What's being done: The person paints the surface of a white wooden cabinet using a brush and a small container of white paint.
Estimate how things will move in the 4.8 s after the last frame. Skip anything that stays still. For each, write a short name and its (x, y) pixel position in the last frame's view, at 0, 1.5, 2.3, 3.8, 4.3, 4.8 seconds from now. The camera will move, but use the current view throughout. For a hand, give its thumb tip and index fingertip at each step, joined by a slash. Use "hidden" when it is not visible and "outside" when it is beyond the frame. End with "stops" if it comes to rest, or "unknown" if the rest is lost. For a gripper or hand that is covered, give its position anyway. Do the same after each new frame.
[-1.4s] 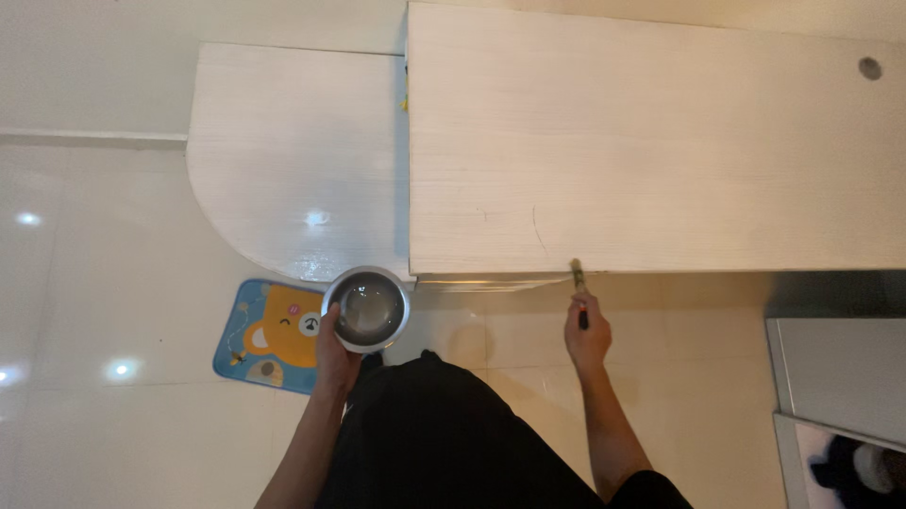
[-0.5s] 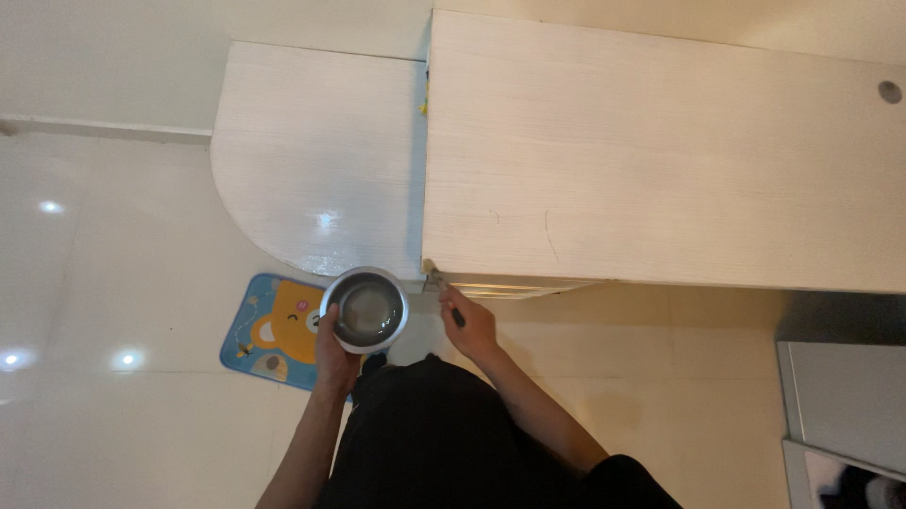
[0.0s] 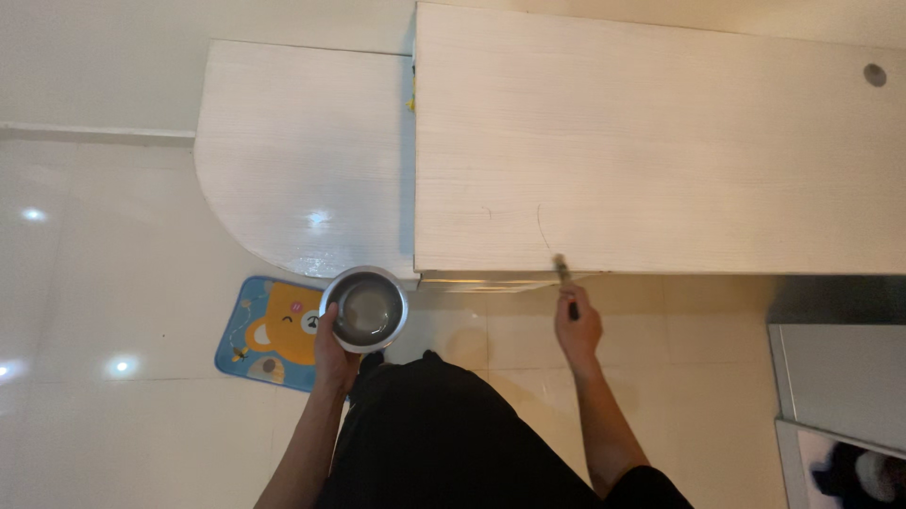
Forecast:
small paintbrush with dark handle: (566, 284) (583, 261) (435, 252) (440, 244) (585, 248) (489, 239)
right hand: (563, 294)/(564, 286) (580, 270)/(579, 265) (434, 262)/(434, 258) (439, 255)/(439, 250) (582, 252)/(582, 249) (483, 251)/(485, 244)

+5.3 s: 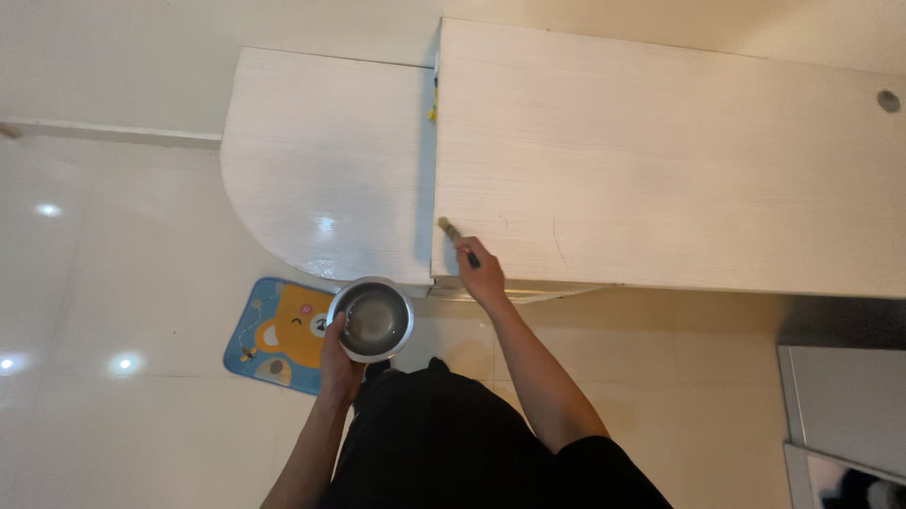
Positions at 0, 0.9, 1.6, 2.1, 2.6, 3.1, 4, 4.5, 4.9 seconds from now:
round metal bowl: (371, 320) (373, 319) (372, 320) (381, 320) (380, 323) (377, 323) (382, 326) (388, 321) (398, 312)
small paintbrush with dark handle: (459, 242) (527, 242) (508, 241) (573, 244) (448, 242) (511, 241) (455, 243) (483, 255) (594, 261)
left hand: (338, 316)/(359, 305) (339, 317)/(362, 307) (338, 318)/(360, 307) (347, 317)/(368, 307) (347, 318)/(368, 309) (342, 320)/(364, 312) (348, 323)/(367, 317) (353, 318)/(374, 315) (366, 306)/(385, 304)
right hand: (458, 252)/(457, 247) (521, 252)/(522, 247) (505, 249)/(504, 245) (565, 254)/(567, 249) (443, 254)/(444, 248) (509, 251)/(509, 245) (454, 254)/(453, 231) (484, 264)/(481, 260) (593, 267)/(592, 262)

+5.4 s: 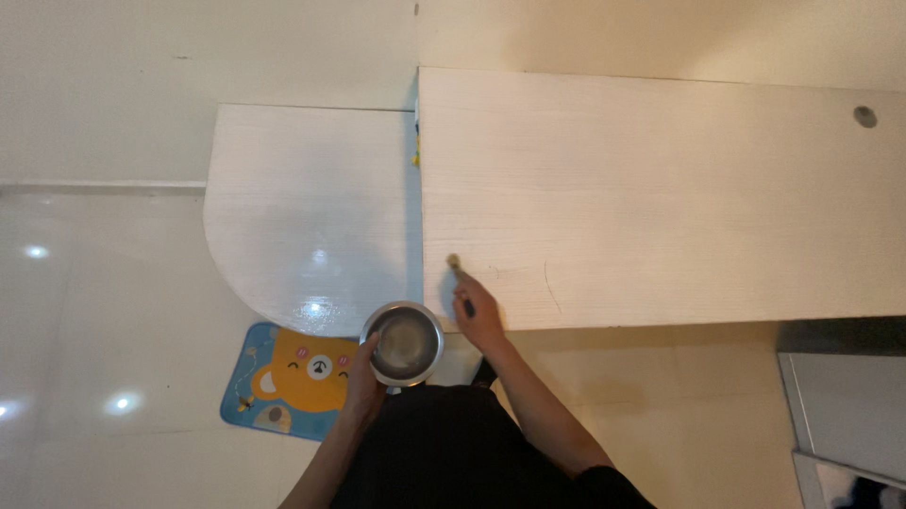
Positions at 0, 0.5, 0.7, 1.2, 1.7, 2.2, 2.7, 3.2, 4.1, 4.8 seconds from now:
small paintbrush with dark handle: (462, 284) (486, 281) (548, 279) (498, 278) (459, 268) (581, 270) (453, 269) (488, 259) (463, 264) (553, 260)
right hand: (458, 298)/(460, 271) (489, 288)/(485, 286) (552, 287)/(547, 284) (490, 290)/(496, 262) (464, 274)/(460, 272) (579, 276)/(577, 272) (450, 284)/(450, 258) (495, 262)/(490, 263) (458, 279)/(459, 251) (556, 261)/(553, 262)

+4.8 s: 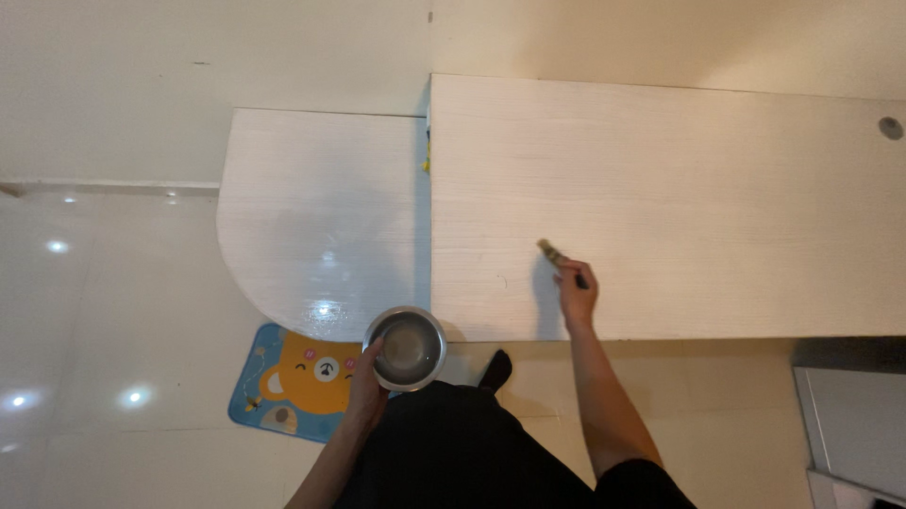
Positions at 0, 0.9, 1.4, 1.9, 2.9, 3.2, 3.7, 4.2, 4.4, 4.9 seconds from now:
small paintbrush with dark handle: (562, 263) (449, 254) (530, 248) (535, 245) (582, 251) (542, 257) (445, 253) (568, 256) (580, 249) (445, 252)
right hand: (566, 264)/(562, 264) (445, 263)/(446, 255) (538, 248)/(531, 249) (525, 255)/(528, 248) (581, 257)/(580, 253) (535, 270)/(536, 258) (446, 261)/(446, 257) (573, 260)/(568, 258) (576, 259)/(577, 252) (443, 267)/(442, 251)

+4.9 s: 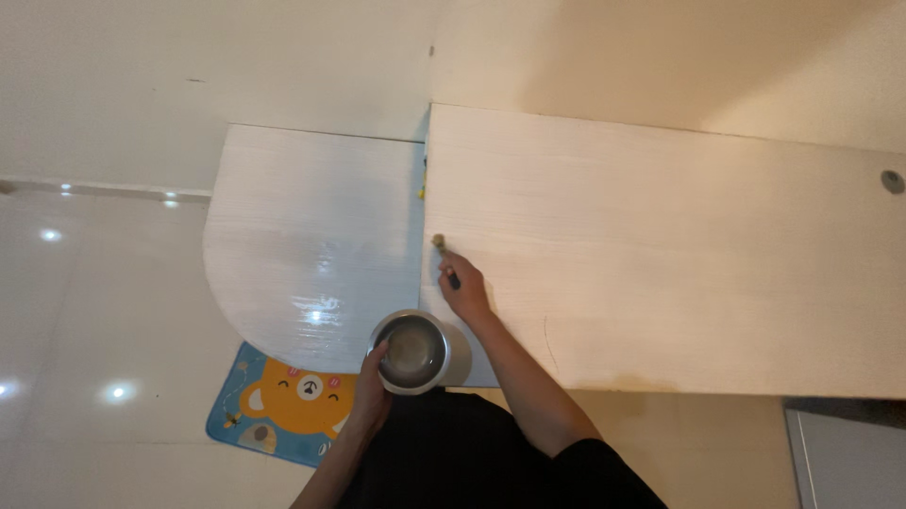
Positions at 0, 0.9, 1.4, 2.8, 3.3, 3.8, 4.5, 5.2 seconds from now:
small paintbrush with dark handle: (446, 262) (573, 259) (450, 253) (451, 240) (521, 242) (536, 245) (466, 231) (532, 239)
right hand: (444, 276)/(444, 261) (568, 267)/(568, 259) (448, 265)/(448, 256) (447, 253)/(447, 244) (525, 245)/(522, 244) (528, 256)/(529, 245) (468, 233)/(465, 233) (525, 249)/(528, 239)

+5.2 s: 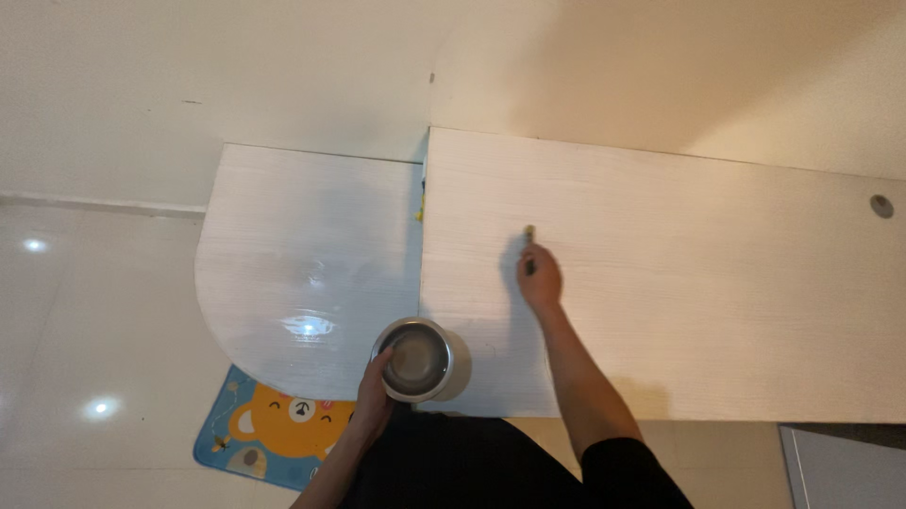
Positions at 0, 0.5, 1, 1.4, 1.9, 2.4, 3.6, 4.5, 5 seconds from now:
round metal bowl: (413, 359) (411, 351) (411, 346) (420, 346) (433, 343) (396, 333) (397, 332) (397, 343) (400, 343)
small paintbrush with dark handle: (529, 250) (450, 237) (542, 244) (515, 247) (455, 235) (560, 237) (535, 236) (445, 224) (566, 235)
left hand: (385, 350)/(404, 346) (382, 346)/(401, 343) (384, 338)/(403, 335) (395, 337)/(414, 333) (409, 331)/(427, 326) (362, 324)/(389, 316) (359, 325)/(387, 315) (359, 335)/(382, 325) (364, 334)/(391, 326)
right hand: (523, 259)/(526, 250) (450, 247)/(450, 242) (542, 247)/(538, 248) (508, 262)/(510, 252) (456, 242)/(455, 237) (558, 247)/(556, 243) (536, 241)/(533, 239) (443, 231)/(443, 226) (563, 244)/(564, 240)

